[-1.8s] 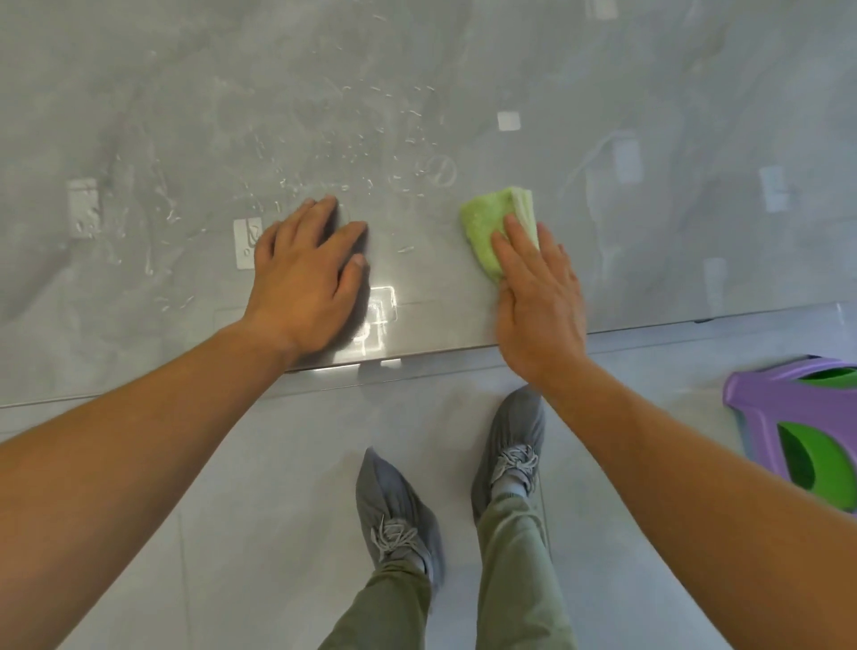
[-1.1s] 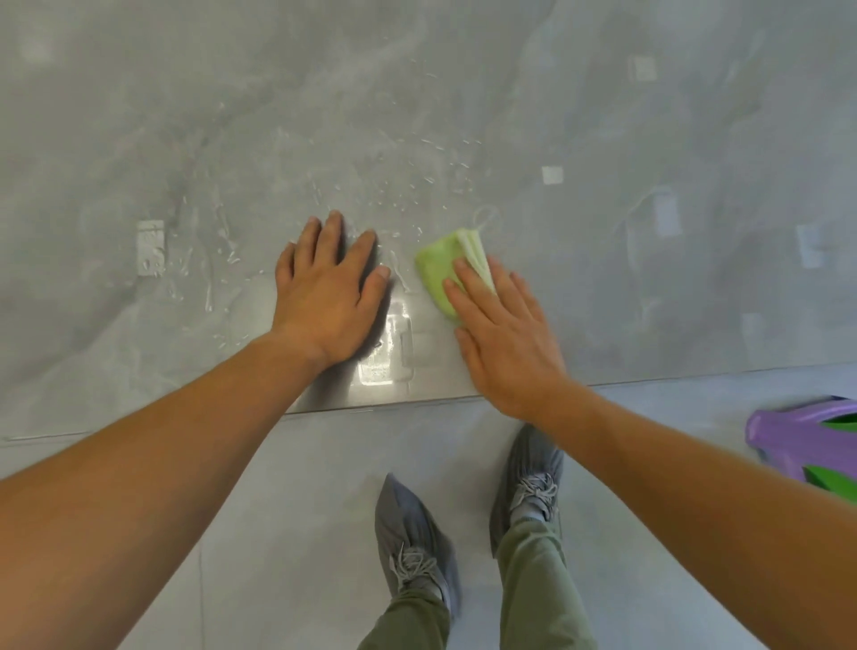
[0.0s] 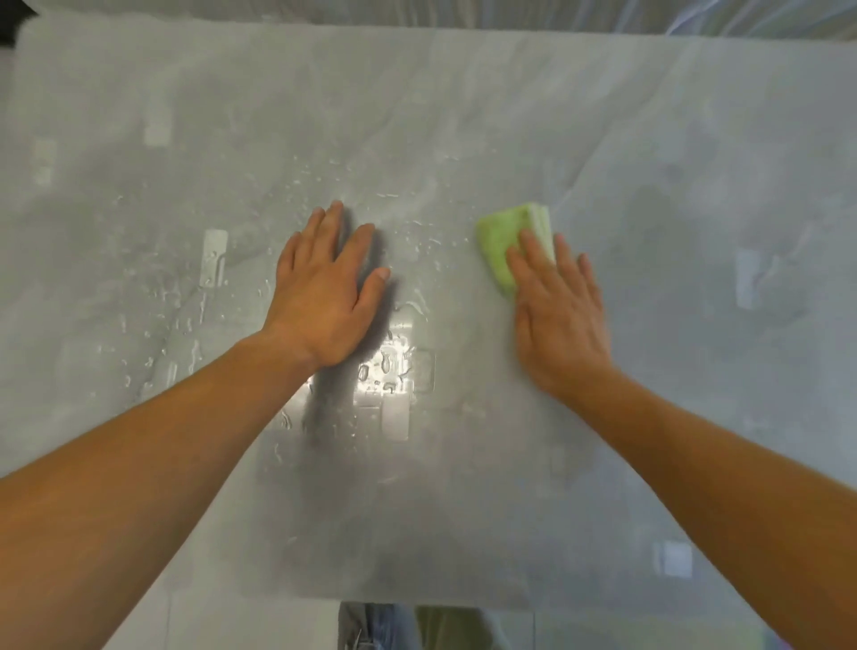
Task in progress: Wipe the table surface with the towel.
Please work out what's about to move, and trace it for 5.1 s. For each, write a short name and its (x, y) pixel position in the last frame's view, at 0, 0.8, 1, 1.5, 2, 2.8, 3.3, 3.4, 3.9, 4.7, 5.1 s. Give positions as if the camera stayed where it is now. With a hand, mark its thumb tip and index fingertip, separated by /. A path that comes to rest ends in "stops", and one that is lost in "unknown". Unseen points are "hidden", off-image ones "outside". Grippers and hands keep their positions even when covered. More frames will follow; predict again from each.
green folded towel: (518, 252) (476, 199) (560, 86) (520, 48) (416, 109) (432, 193) (413, 255) (440, 223) (419, 343) (425, 286) (409, 293)
left hand: (377, 267)/(364, 222) (398, 149)/(385, 107) (395, 145)/(386, 111) (394, 149)/(389, 110) (374, 164)/(363, 129) (366, 193)/(361, 140) (359, 198)/(357, 152) (348, 216)/(350, 173) (398, 303)/(400, 275) (406, 255)/(408, 248) (327, 287)/(313, 233)
right hand: (529, 307)/(515, 254) (501, 244)/(477, 201) (556, 128)/(558, 75) (511, 98)/(511, 44) (443, 156)/(414, 113) (448, 238)/(431, 193) (432, 296)/(412, 258) (458, 263)/(444, 223) (421, 360)/(428, 328) (429, 324)/(450, 300) (419, 328)/(376, 283)

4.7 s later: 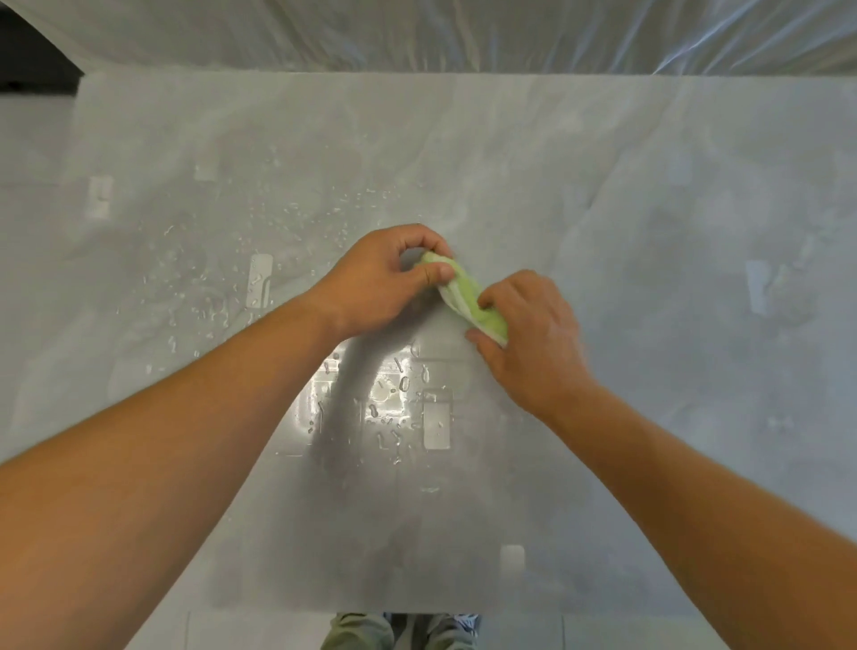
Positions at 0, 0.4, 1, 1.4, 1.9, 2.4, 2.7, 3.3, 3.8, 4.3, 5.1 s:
green folded towel: (466, 299) (445, 308) (466, 245) (456, 329) (458, 362) (482, 423) (377, 538) (354, 471) (351, 437) (358, 379) (351, 345)
left hand: (449, 270)/(450, 264) (369, 303)/(353, 255) (363, 301)/(353, 255) (341, 328)/(344, 301) (313, 404)/(319, 366) (300, 436)/(306, 389) (290, 436)/(304, 392) (253, 417)/(255, 364) (229, 413)/(254, 365) (244, 382)/(261, 343) (282, 287)/(263, 237)
right hand: (469, 335)/(489, 312) (454, 341)/(414, 299) (456, 264)/(445, 218) (449, 359)/(433, 317) (442, 389)/(437, 341) (465, 451)/(461, 397) (354, 586)/(348, 523) (334, 502)/(331, 446) (330, 467)/(332, 411) (334, 401)/(342, 351) (327, 388)/(326, 332)

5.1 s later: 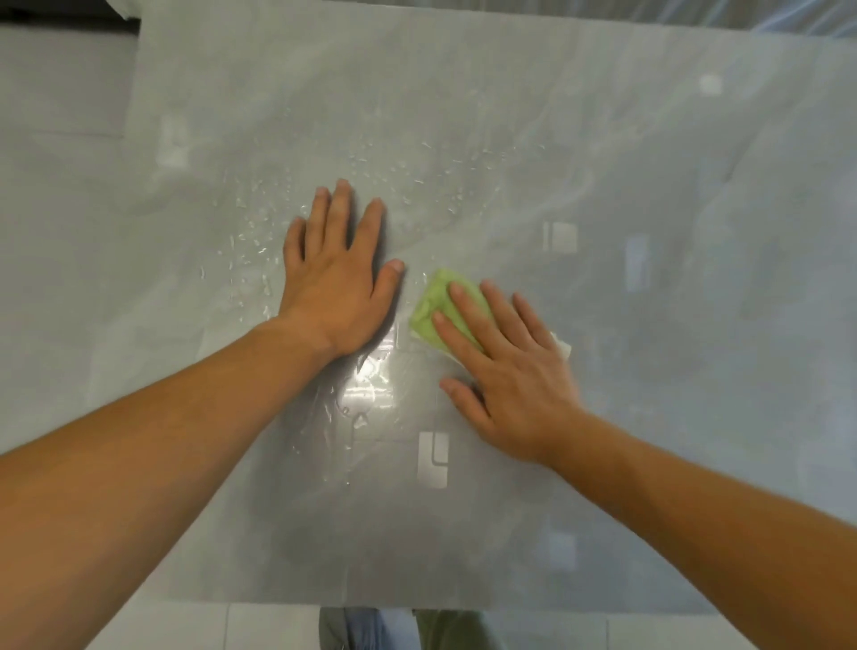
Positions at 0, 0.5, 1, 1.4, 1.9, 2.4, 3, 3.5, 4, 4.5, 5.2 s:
green folded towel: (474, 324) (498, 257) (488, 219) (474, 200) (494, 140) (465, 45) (388, 63) (397, 191) (405, 248) (414, 267) (350, 364)
left hand: (396, 256)/(371, 198) (416, 201)/(395, 156) (402, 165)/(394, 147) (397, 149)/(384, 104) (399, 153)/(384, 103) (392, 145)/(354, 93) (340, 151)/(296, 102) (316, 211)/(288, 174) (304, 257)/(286, 211) (260, 287)/(258, 238) (242, 383)/(247, 330)
right hand: (447, 371)/(442, 309) (474, 303)/(464, 246) (466, 257)/(456, 208) (452, 240)/(442, 190) (480, 176)/(466, 132) (446, 67)/(442, 27) (365, 92)/(363, 50) (389, 227)/(368, 181) (394, 287)/(375, 241) (394, 299)/(393, 246) (317, 403)/(334, 337)

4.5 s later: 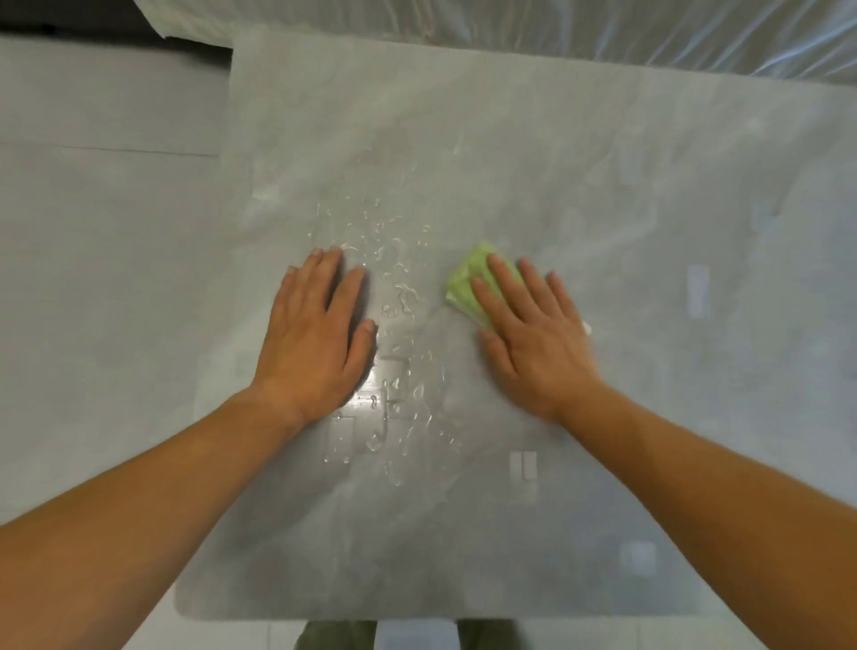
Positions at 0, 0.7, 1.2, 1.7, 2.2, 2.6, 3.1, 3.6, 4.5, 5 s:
green folded towel: (503, 298) (449, 390) (436, 475) (433, 528) (353, 543) (355, 484) (341, 480) (368, 388) (440, 179) (433, 105)
left hand: (366, 319)/(356, 270) (351, 410)/(347, 358) (332, 494)/(329, 431) (307, 504)/(312, 439) (257, 514)/(263, 461) (249, 513)/(256, 453) (255, 438)/(253, 378) (267, 376)/(266, 328) (305, 183)/(293, 145) (316, 136)/(315, 106)
right hand: (486, 328)/(480, 277) (418, 427)/(431, 364) (405, 515)/(412, 448) (394, 563)/(412, 493) (324, 586)/(326, 515) (325, 520)/(331, 452) (314, 514)/(322, 449) (341, 425)/(352, 364) (408, 206)/(424, 160) (404, 124)/(420, 84)

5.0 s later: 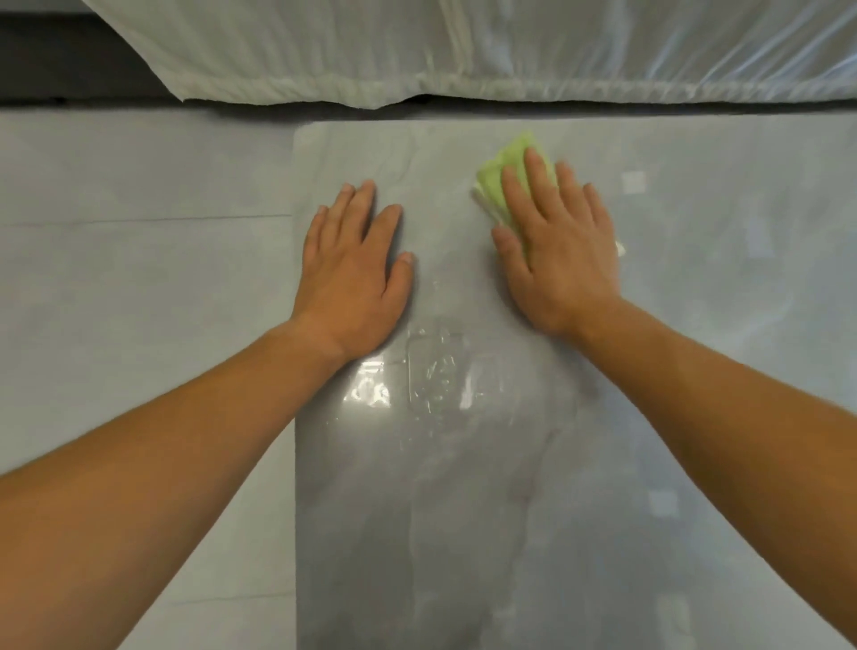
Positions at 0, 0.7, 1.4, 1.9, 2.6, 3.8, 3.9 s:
green folded towel: (533, 198) (386, 140) (512, 140) (488, 211) (357, 176) (499, 270) (498, 277)
left hand: (404, 250)/(392, 207) (376, 281)/(349, 223) (368, 304)/(339, 244) (378, 330)/(346, 269) (380, 394)/(349, 334) (403, 467)/(366, 402) (405, 471)/(368, 403)
right hand: (502, 225)/(511, 171) (364, 167)/(356, 124) (490, 163)/(501, 115) (461, 239)/(466, 183) (343, 207)/(323, 165) (484, 297)/(465, 246) (474, 312)/(467, 252)

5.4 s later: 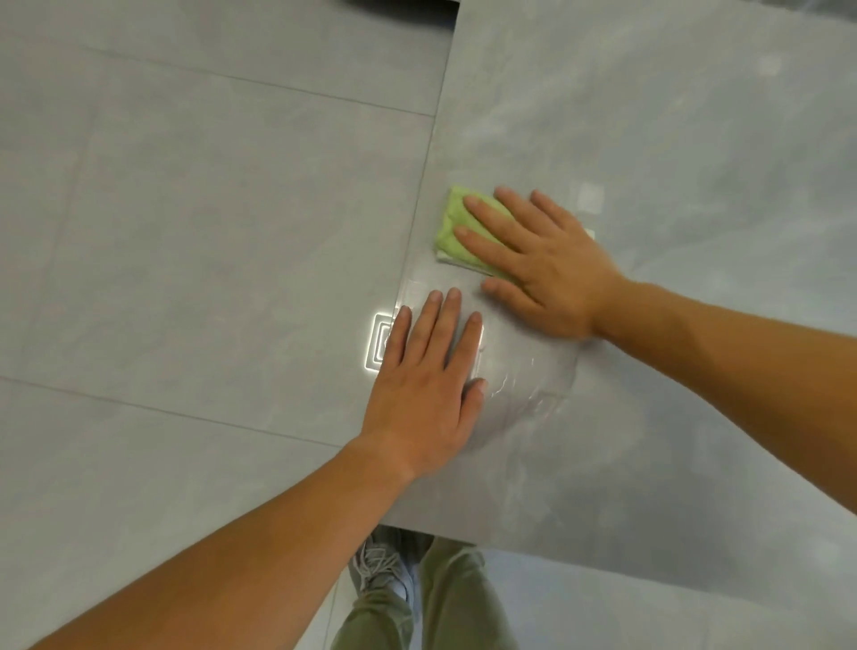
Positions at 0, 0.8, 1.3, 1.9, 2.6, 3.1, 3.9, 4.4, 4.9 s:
green folded towel: (497, 236) (584, 295) (546, 416) (486, 363) (556, 393) (437, 441) (542, 450) (579, 486) (634, 501)
left hand: (478, 374)/(467, 309) (478, 381)/(468, 321) (454, 460)/(436, 400) (445, 468)/(432, 409) (438, 392)/(435, 343) (467, 300)/(488, 280) (480, 295)/(490, 248) (488, 394)/(489, 353) (636, 463)/(599, 420)
right hand: (486, 276)/(464, 225) (553, 330)/(561, 270) (521, 466)/(513, 398) (481, 401)/(451, 349) (524, 427)/(526, 362) (413, 486)/(402, 425) (523, 485)/(518, 425) (555, 522)/(551, 457) (636, 520)/(666, 486)

